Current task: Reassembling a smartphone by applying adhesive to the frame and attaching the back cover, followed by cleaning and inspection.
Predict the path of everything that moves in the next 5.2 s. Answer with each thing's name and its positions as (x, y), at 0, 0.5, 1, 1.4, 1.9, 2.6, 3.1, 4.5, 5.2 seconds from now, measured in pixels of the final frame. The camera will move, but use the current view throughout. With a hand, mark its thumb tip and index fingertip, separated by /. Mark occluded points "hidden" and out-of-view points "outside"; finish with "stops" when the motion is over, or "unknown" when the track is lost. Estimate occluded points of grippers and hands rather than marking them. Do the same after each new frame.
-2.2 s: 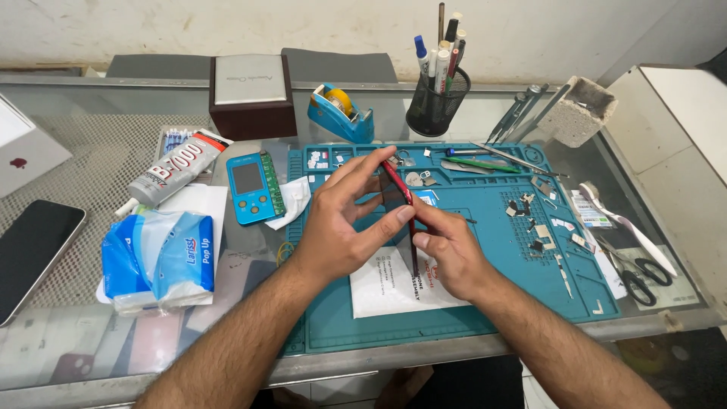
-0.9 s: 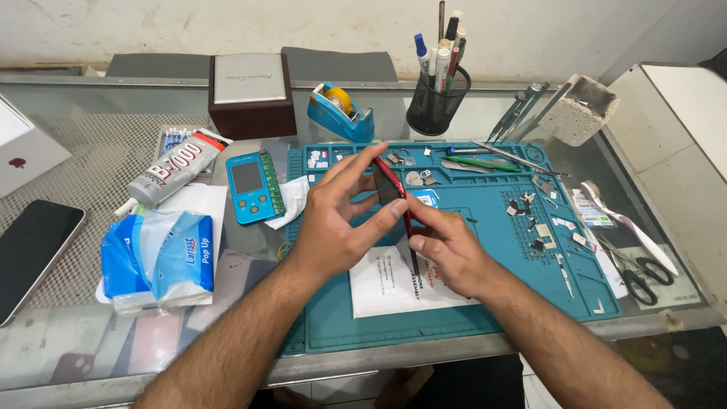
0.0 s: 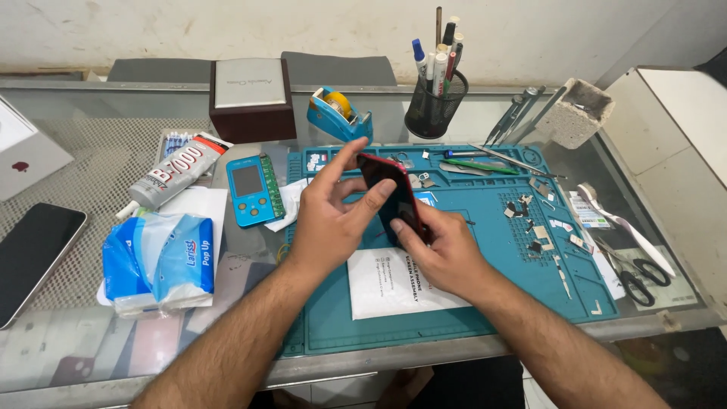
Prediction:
red smartphone: (393, 199) (412, 204) (431, 192) (434, 192) (428, 199) (418, 196) (410, 192) (424, 211) (425, 214)
left hand: (388, 186)/(364, 141) (400, 196)/(402, 182) (412, 217)/(417, 201) (406, 214)/(413, 204) (397, 208)/(402, 200) (393, 198)/(398, 193) (423, 241)/(398, 168) (432, 261)/(417, 201) (433, 265)/(418, 203)
right hand: (398, 225)/(391, 223) (419, 202)/(412, 188) (444, 191)/(438, 168) (458, 189)/(468, 157) (451, 198)/(464, 184) (436, 206)/(453, 162) (438, 204)/(433, 169) (440, 226)/(447, 146) (452, 219)/(445, 150)

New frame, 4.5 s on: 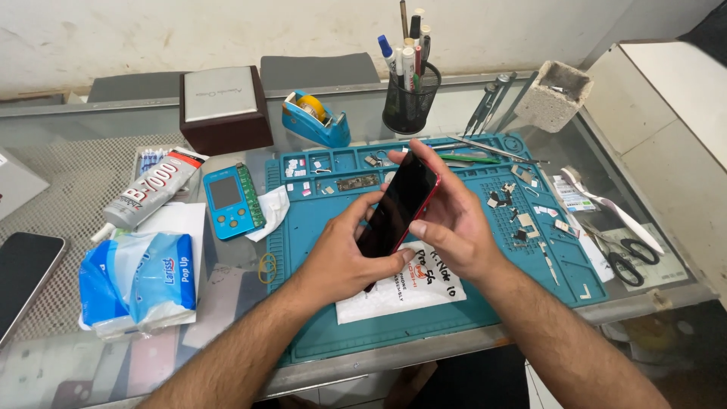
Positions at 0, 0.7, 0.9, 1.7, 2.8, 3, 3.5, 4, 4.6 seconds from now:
red smartphone: (396, 210) (398, 214) (397, 214) (395, 213) (397, 233) stops
left hand: (408, 261)/(392, 200) (409, 264)/(392, 202) (409, 262)/(392, 202) (407, 262)/(392, 203) (432, 270)/(401, 200) (428, 270)/(402, 198) (427, 269)/(401, 189) stops
right hand: (412, 225)/(414, 143) (422, 217)/(412, 147) (420, 220)/(413, 147) (406, 239)/(411, 144) (399, 228)/(388, 160) (401, 239)/(384, 162) (400, 248)/(388, 166) stops

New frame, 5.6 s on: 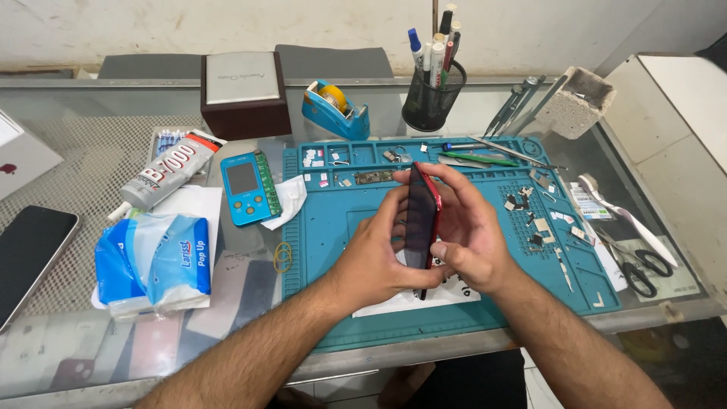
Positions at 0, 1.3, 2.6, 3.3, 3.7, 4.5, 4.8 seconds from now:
left hand: (453, 269)/(427, 187) (446, 268)/(427, 190) (439, 272)/(422, 191) stops
right hand: (432, 249)/(421, 166) (428, 250)/(419, 164) (417, 257)/(415, 162) (420, 259)/(415, 163) stops

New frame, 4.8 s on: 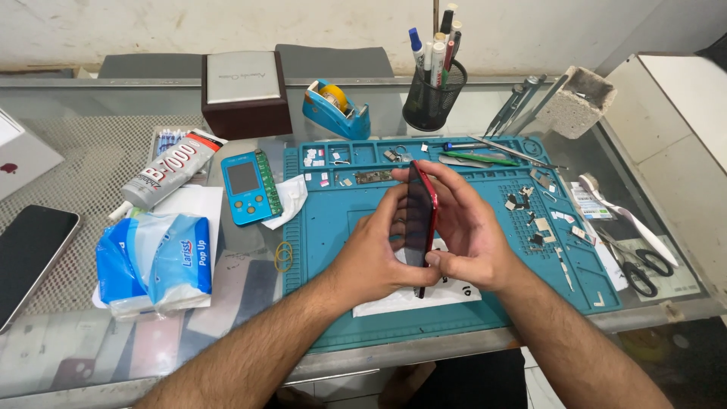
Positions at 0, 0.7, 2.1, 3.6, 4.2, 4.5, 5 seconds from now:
red smartphone: (420, 224) (420, 224) (384, 229) (418, 274) (408, 274) stops
small SIM card tray: (579, 233) (579, 233) (579, 233) (592, 233) (423, 213) (415, 210) (419, 215)
left hand: (443, 275)/(425, 190) (444, 273)/(426, 189) (394, 200)/(399, 230) (436, 281)/(428, 236) (413, 214)/(419, 201) (410, 209)/(410, 197) (416, 214)/(415, 199)
right hand: (425, 261)/(421, 163) (423, 260)/(420, 164) (417, 212)/(416, 184) (596, 237)/(595, 229) (427, 217)/(419, 205) (417, 213)/(411, 204) (421, 213)/(419, 204)

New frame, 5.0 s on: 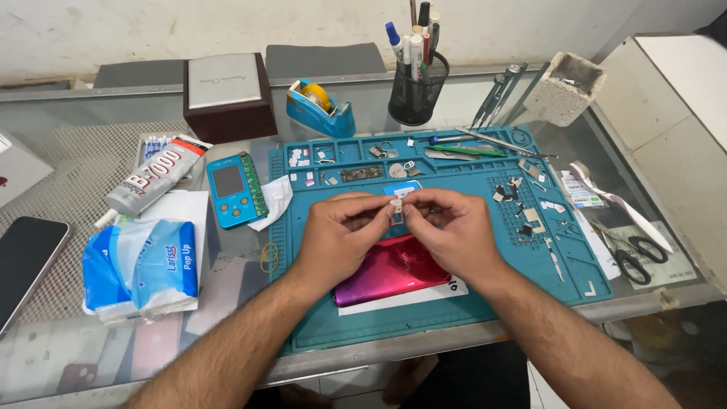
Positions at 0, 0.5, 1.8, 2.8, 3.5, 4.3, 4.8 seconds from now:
small SIM card tray: (396, 211) (397, 210) (402, 195) (397, 210) (398, 202) (391, 220) (385, 222)
left hand: (395, 210)/(395, 195) (396, 212)/(398, 198) (386, 211)/(393, 192) (394, 212)/(393, 205) (392, 210)/(391, 199) (387, 214)/(392, 214) (384, 217)/(390, 211)
right hand: (403, 209)/(400, 200) (403, 210)/(402, 203) (410, 207)/(406, 193) (405, 208)/(399, 208) (409, 210)/(403, 198) (398, 225)/(400, 228) (392, 225)/(397, 231)

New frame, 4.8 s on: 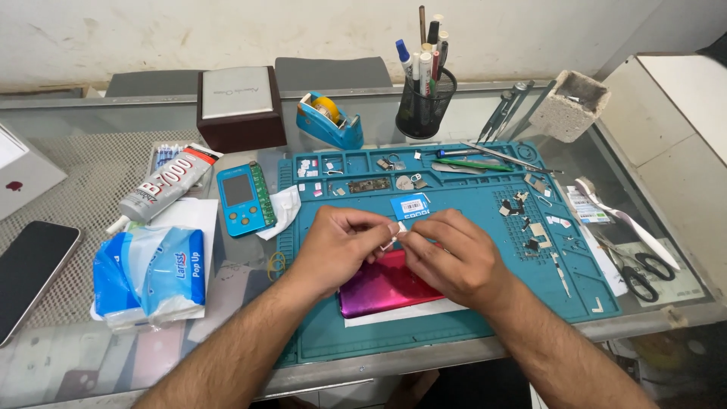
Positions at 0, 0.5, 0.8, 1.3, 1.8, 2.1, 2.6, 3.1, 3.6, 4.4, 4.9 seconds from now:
small SIM card tray: (395, 234) (394, 234) (394, 232) (399, 230) (391, 227) (395, 231) (398, 230) (399, 228) (397, 225) (389, 218) (390, 219)
left hand: (393, 229)/(399, 223) (391, 228)/(398, 221) (390, 226)/(397, 220) (398, 224)/(405, 223) (386, 225)/(393, 221) (394, 228)/(398, 230) (397, 229)/(399, 231) (396, 225)/(400, 219) (395, 222)/(400, 213) (381, 219)/(384, 209) (381, 216)/(387, 211)
right hand: (402, 237)/(406, 243) (409, 228)/(407, 226) (415, 222)/(411, 219) (421, 222)/(413, 218) (463, 224)/(463, 216) (585, 258)/(586, 246) (616, 316)/(606, 288) (513, 269)/(511, 256) (410, 231)/(404, 219) (389, 235)/(391, 208) (390, 229)/(393, 214)

